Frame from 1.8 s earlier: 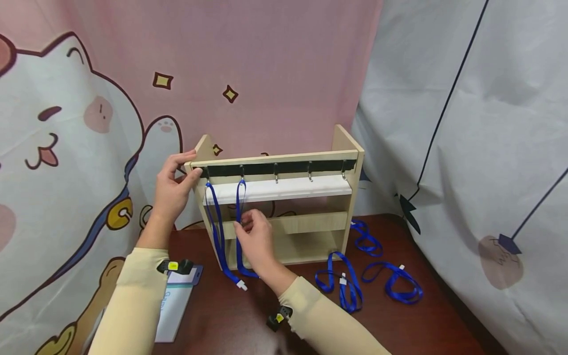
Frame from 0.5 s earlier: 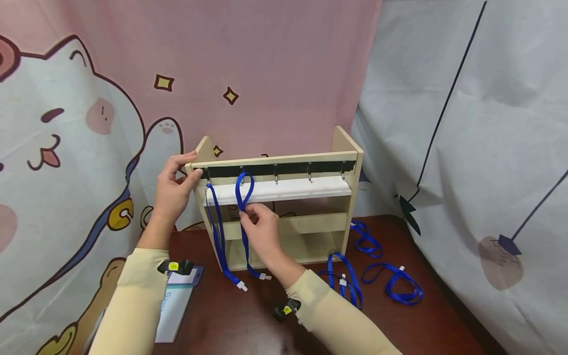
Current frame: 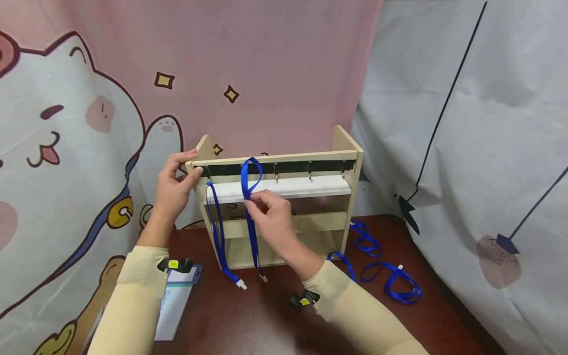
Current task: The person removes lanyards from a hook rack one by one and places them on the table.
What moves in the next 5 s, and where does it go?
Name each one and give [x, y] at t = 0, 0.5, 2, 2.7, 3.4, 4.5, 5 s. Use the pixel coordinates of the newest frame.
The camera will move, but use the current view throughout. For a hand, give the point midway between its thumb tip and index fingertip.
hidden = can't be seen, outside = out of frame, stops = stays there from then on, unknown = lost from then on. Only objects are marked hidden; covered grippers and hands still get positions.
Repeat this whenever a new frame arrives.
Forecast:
blue lanyard with white clip: [250, 219] [262, 240] [309, 269] [315, 292] [309, 297] [303, 291] [301, 289]
right hand: [251, 204] [262, 215] [303, 255] [300, 276] [299, 288] [296, 283] [283, 267]

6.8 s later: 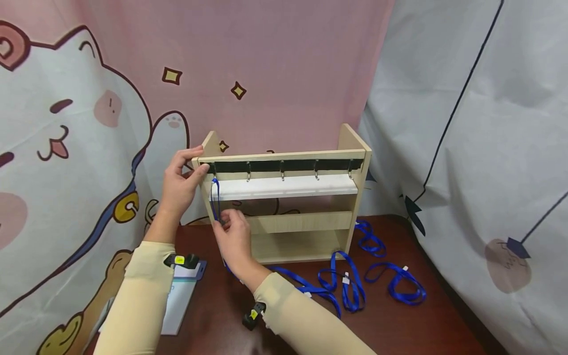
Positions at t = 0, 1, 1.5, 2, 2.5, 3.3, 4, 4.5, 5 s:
blue lanyard with white clip: [218, 219] [218, 227] [216, 233] [225, 239] [236, 246] [262, 256] [253, 274] [250, 291] [253, 302]
right hand: [222, 219] [220, 218] [218, 213] [229, 210] [240, 213] [264, 225] [254, 245] [255, 264] [260, 281]

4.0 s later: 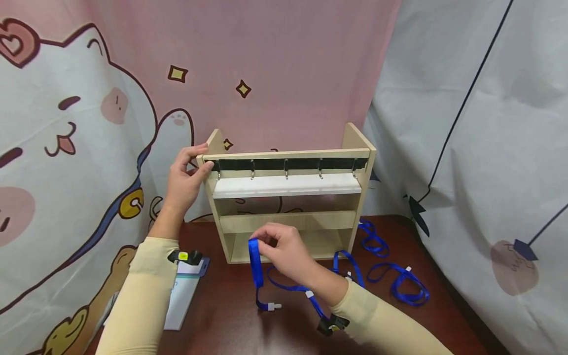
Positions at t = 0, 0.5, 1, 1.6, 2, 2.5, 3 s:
blue lanyard with white clip: [257, 271] [253, 289] [256, 299] [253, 302] [250, 305] stops
right hand: [257, 243] [258, 262] [263, 279] [263, 287] [259, 288] [261, 287] [265, 280]

